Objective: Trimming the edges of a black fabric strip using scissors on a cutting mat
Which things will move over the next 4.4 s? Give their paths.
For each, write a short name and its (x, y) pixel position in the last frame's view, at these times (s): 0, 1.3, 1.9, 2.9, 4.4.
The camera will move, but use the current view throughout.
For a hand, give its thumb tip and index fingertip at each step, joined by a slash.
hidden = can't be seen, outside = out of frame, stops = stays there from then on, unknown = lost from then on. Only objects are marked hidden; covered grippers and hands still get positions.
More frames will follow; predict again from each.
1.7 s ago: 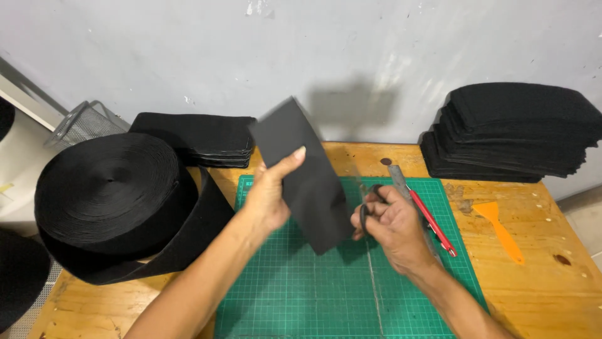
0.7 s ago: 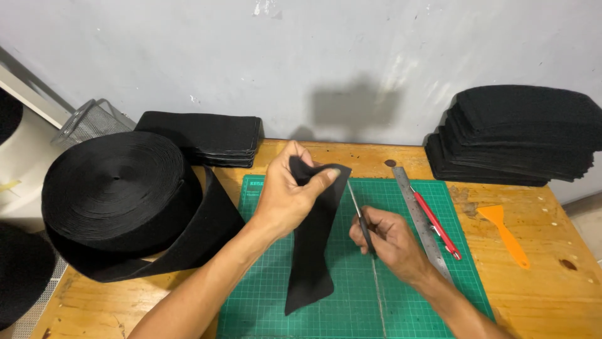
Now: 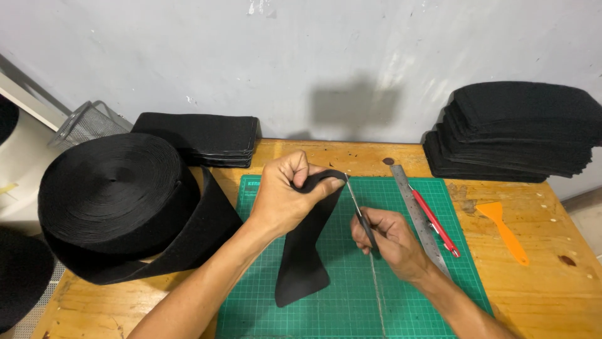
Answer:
black fabric strip: (304, 237) (312, 243) (330, 253) (332, 261) (343, 265)
left hand: (338, 182)/(297, 183) (339, 184)/(298, 186) (348, 188)/(302, 195) (349, 188)/(301, 196) (354, 192)/(310, 205)

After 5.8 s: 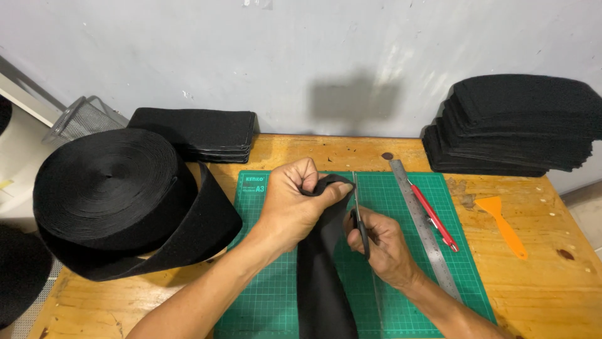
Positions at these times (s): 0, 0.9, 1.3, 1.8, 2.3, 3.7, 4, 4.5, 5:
black fabric strip: (318, 259) (295, 257) (293, 259) (291, 258) (285, 257) (278, 257) stops
left hand: (347, 185)/(303, 192) (336, 187)/(291, 182) (338, 191)/(295, 184) (337, 191)/(296, 184) (334, 191)/(290, 183) (323, 192)/(294, 188) stops
right hand: (351, 233)/(356, 245) (345, 235)/(354, 247) (347, 238)/(350, 246) (345, 236)/(351, 246) (341, 234)/(353, 247) (342, 242)/(353, 254) (341, 241)/(352, 251) (337, 242)/(355, 252) (334, 239)/(355, 251)

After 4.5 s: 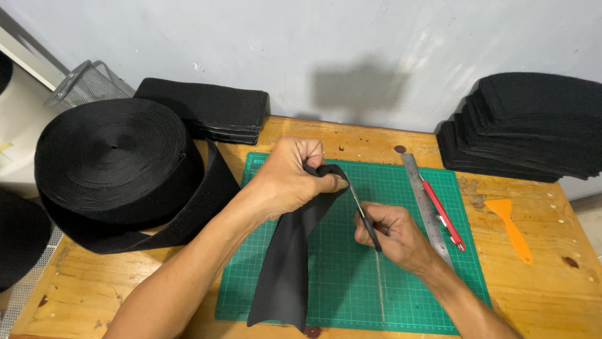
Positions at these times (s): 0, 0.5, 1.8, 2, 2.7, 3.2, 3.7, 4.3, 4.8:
black fabric strip: (289, 243) (287, 242) (327, 226) (339, 229) (346, 231) (345, 239) (329, 243) (324, 242) (320, 243)
black-handled scissors: (362, 212) (362, 211) (390, 191) (390, 192) (383, 197) (377, 200) (378, 205) (372, 206) (371, 205)
left hand: (336, 181)/(309, 173) (336, 179)/(308, 172) (347, 153)/(313, 153) (357, 159)/(325, 153) (359, 162)/(333, 155) (364, 169)/(349, 160) (365, 174)/(358, 156) (360, 174)/(356, 159) (360, 174)/(356, 158)
right hand: (349, 233)/(365, 244) (346, 229)/(366, 244) (384, 199)/(371, 216) (386, 205)/(375, 221) (380, 212)/(376, 226) (371, 218)/(372, 229) (366, 220)/(372, 234) (359, 223)/(367, 237) (357, 223)/(370, 239)

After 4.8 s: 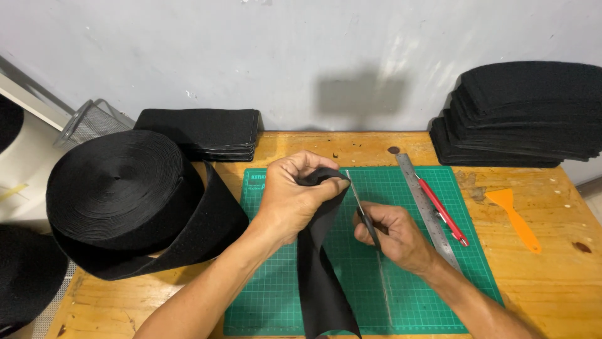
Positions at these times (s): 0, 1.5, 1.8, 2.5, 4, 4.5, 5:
black fabric strip: (313, 252) (312, 252) (309, 249) (345, 242) (349, 243) (343, 244) (312, 255)
black-handled scissors: (362, 210) (362, 209) (364, 207) (417, 175) (372, 198) (379, 191) (383, 181)
left hand: (345, 181)/(341, 166) (345, 181)/(340, 166) (343, 179)/(339, 163) (355, 180)/(352, 172) (345, 171)/(336, 159) (349, 175)/(340, 159) (355, 207)/(353, 200)
right hand: (349, 229)/(365, 244) (348, 227)/(366, 244) (351, 220)/(371, 238) (392, 190)/(410, 170) (356, 206)/(356, 223) (367, 201)/(368, 216) (364, 202)/(383, 183)

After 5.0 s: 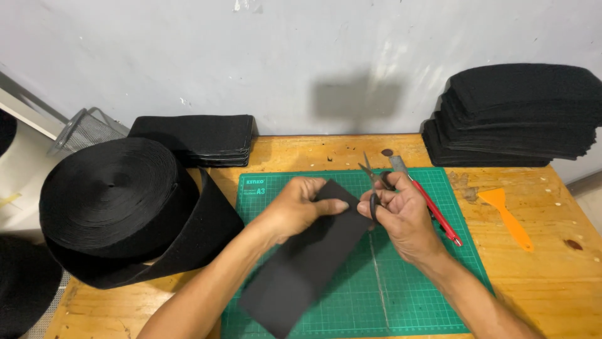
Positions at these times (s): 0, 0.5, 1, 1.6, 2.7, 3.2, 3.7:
black fabric strip: (307, 258) (301, 236) (322, 238) (316, 235) (299, 211) stops
black-handled scissors: (375, 183) (366, 197) (373, 189) (388, 183) (361, 200) (354, 206) (353, 207)
left hand: (349, 210)/(347, 202) (346, 189)/(349, 183) (345, 216)/(345, 216) (347, 214)/(339, 212) (329, 173)/(328, 183) (331, 178)/(332, 185) (331, 180)/(334, 185)
right hand: (357, 204)/(376, 185) (349, 215)/(363, 198) (354, 209)/(373, 191) (366, 200)/(390, 181) (361, 215)/(366, 229) (353, 221)/(360, 233) (346, 223)/(360, 235)

